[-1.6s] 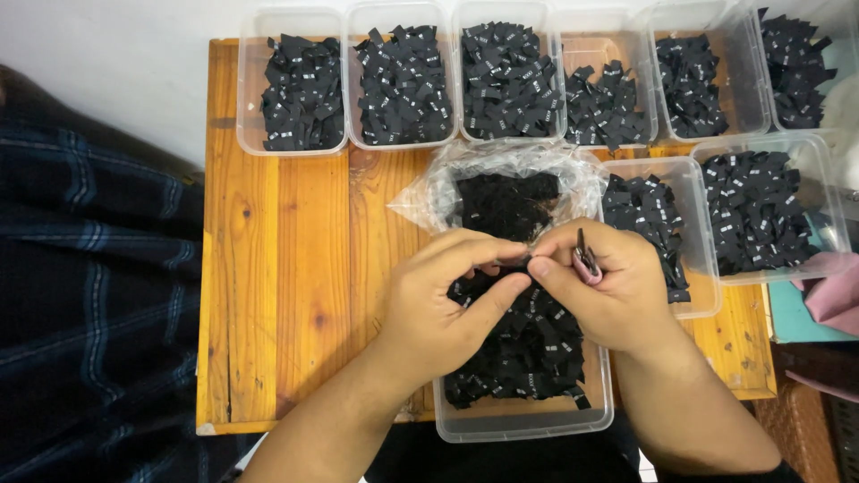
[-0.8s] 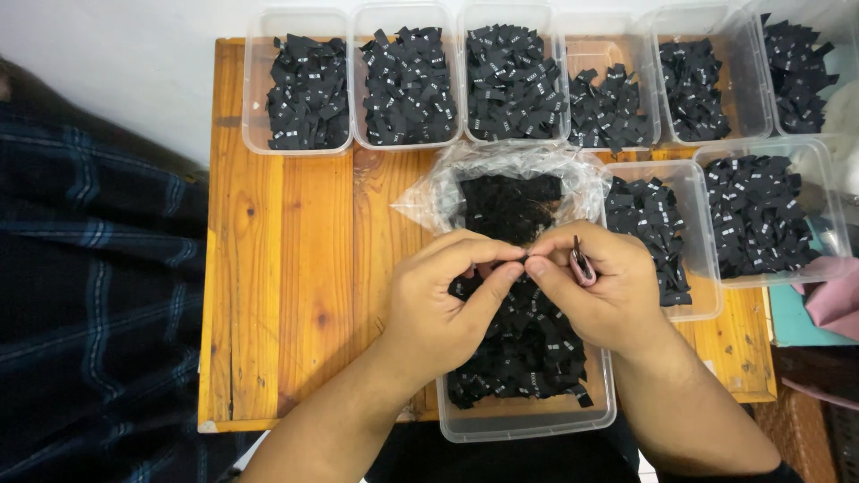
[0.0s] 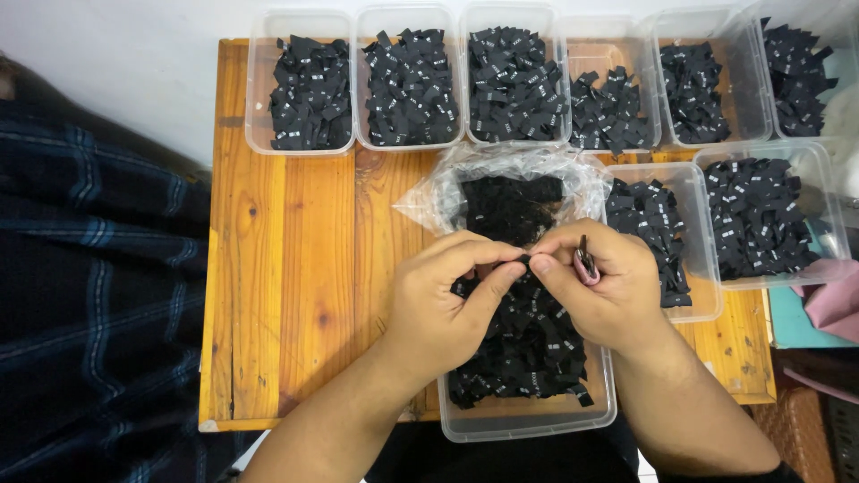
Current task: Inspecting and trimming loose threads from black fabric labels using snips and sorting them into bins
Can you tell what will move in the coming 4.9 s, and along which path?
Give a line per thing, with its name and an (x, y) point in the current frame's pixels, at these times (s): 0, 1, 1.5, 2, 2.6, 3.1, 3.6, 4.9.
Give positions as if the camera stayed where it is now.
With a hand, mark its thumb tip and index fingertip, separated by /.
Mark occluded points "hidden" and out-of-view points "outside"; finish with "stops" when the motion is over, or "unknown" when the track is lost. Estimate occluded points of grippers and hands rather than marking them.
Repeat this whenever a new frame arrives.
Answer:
pink-handled thread snips: (585, 263) (536, 254) (533, 258) (531, 256) (531, 256) (531, 256) (536, 253) (531, 265)
small black fabric label: (523, 259) (494, 238) (498, 243) (501, 244) (503, 247) stops
left hand: (521, 268)/(524, 254) (492, 241)/(499, 233) (492, 242)/(500, 237) (498, 245)/(503, 240) (499, 248)/(505, 240) (501, 248)/(506, 243) (498, 249)/(503, 244) (497, 250)/(501, 254)
right hand: (536, 256)/(539, 256) (533, 260)/(510, 238) (528, 259)/(502, 252) (527, 260)/(503, 250) (527, 261)/(503, 250) (527, 259)/(503, 252) (532, 254)/(506, 248) (521, 268)/(499, 260)

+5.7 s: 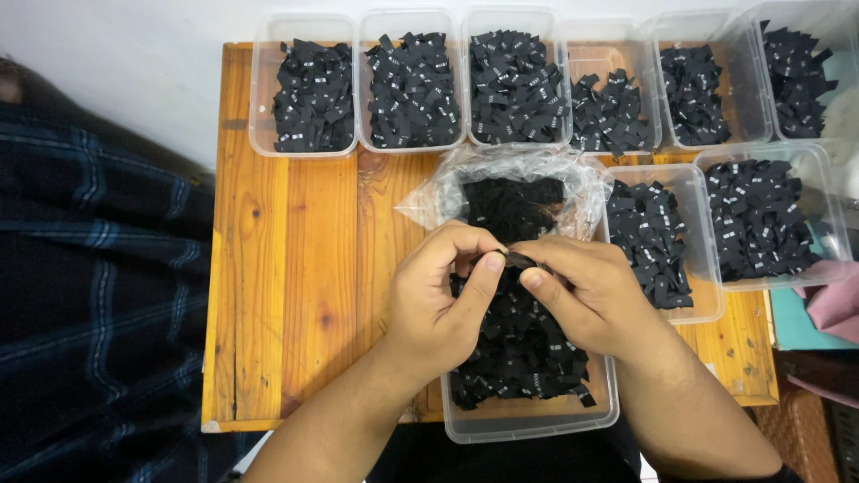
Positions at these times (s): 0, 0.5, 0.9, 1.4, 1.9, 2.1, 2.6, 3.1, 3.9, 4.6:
pink-handled thread snips: (532, 264) (531, 265) (531, 265) (539, 265) (553, 260) (567, 252) (571, 254) (575, 266) (572, 260) (567, 265)
small black fabric label: (503, 254) (503, 255) (504, 256) (512, 264) (521, 264) (518, 258) (522, 257) (523, 262) (531, 260) (522, 266)
left hand: (496, 252)/(503, 256) (498, 253)/(502, 254) (500, 253)/(504, 254) (509, 259)/(511, 260) (511, 264)/(513, 262) (515, 263)/(513, 243) (511, 258)/(514, 241) (521, 260)/(519, 243) (515, 289)/(516, 276) (491, 290)/(503, 297)
right hand: (523, 266)/(497, 261) (523, 261)/(498, 262) (525, 267)/(501, 260) (523, 272)/(505, 255) (534, 260)/(515, 240) (535, 254)/(527, 241) (539, 253)/(531, 248) (526, 269)/(532, 258) (538, 260)/(537, 260) (531, 264)/(534, 266)

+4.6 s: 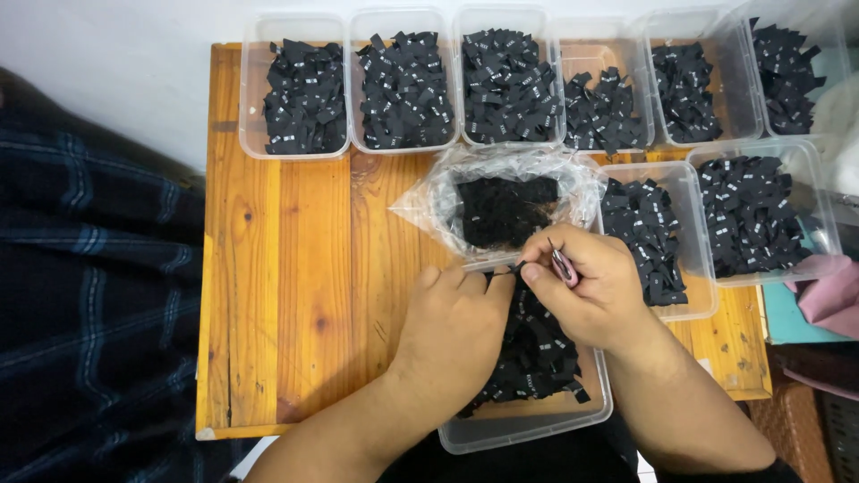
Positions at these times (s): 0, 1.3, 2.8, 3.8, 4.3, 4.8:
small black fabric label: (518, 266) (525, 257) (518, 264) (524, 250) (514, 252) (505, 252)
left hand: (487, 290)/(500, 297) (526, 286)/(529, 280) (527, 280)/(510, 277) (532, 286)/(520, 280) (532, 284)/(531, 281) (537, 290)/(533, 290)
right hand: (526, 263)/(530, 265) (532, 252)/(533, 250) (524, 246)/(524, 244) (530, 243)/(530, 241) (523, 247)/(520, 244) (517, 249)/(515, 246)

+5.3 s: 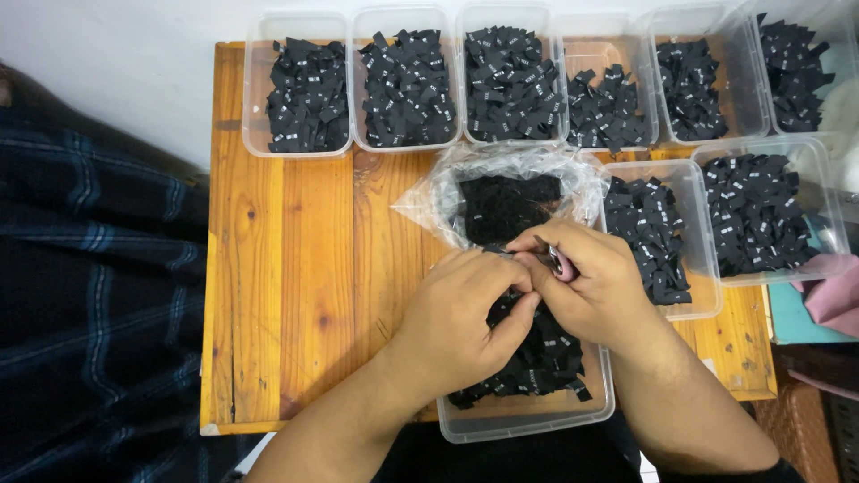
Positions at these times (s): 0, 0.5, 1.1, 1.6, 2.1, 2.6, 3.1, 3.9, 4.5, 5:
pink-handled thread snips: (557, 259) (556, 259) (557, 259) (566, 257) (574, 245) (587, 234) (592, 236) (594, 265) (578, 265) (529, 255)
small black fabric label: (499, 250) (497, 248) (498, 248) (510, 251) (528, 244) (541, 237) (542, 235) (526, 249) (523, 263) (500, 247)
left hand: (536, 291)/(529, 291) (534, 291)/(528, 290) (532, 285)/(528, 290) (521, 281)/(529, 286) (496, 268)/(487, 248) (494, 263)/(483, 237) (498, 257)/(507, 245) (509, 266)/(516, 247) (509, 260)/(515, 254) (482, 242)/(495, 241)
right hand: (517, 250)/(516, 247) (515, 252)/(514, 247) (518, 252)/(516, 248) (527, 248)/(523, 245) (540, 247)/(538, 243) (550, 235)/(547, 231) (550, 237)/(553, 231) (541, 257)/(545, 254) (530, 266)/(529, 249) (534, 258)/(508, 262)

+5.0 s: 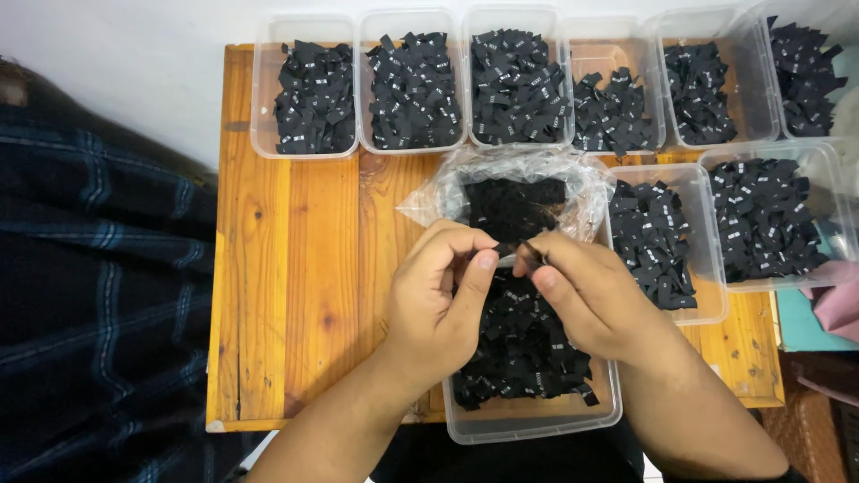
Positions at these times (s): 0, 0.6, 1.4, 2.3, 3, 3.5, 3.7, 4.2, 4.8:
left hand: (487, 244)/(499, 243) (499, 257)/(506, 251) stops
right hand: (539, 261)/(513, 265) (523, 266)/(509, 272) (526, 266)/(512, 274) (526, 272)/(510, 275) (526, 274)/(510, 272) (525, 270)/(516, 280) stops

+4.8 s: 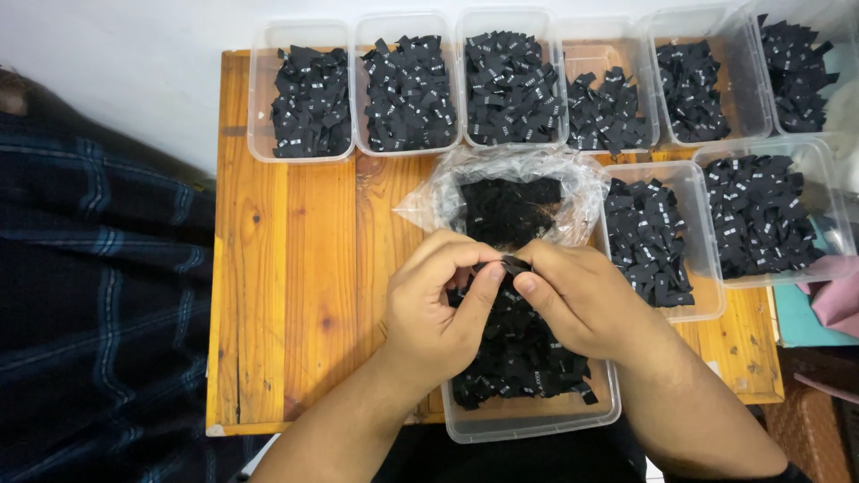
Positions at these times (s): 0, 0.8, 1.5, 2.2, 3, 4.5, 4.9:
pink-handled thread snips: (518, 266) (518, 264) (519, 265) (557, 259) (584, 248) (597, 254) (579, 264)
small black fabric label: (505, 264) (503, 262) (504, 264) (510, 262) (533, 257) hidden hidden
small black fabric label: hidden hidden hidden hidden (487, 263) (337, 128) hidden
left hand: (499, 259)/(504, 257) (498, 257)/(503, 255) (502, 258)/(507, 258) (502, 259)/(504, 254) (500, 260)/(509, 252) (347, 131)/(337, 120) (466, 251)/(482, 234)
right hand: (521, 272)/(515, 283) (520, 272)/(519, 288) (519, 271)/(516, 284) (525, 272)/(522, 254) (547, 254)/(545, 255) (554, 251)/(555, 231) (536, 264)/(536, 245)

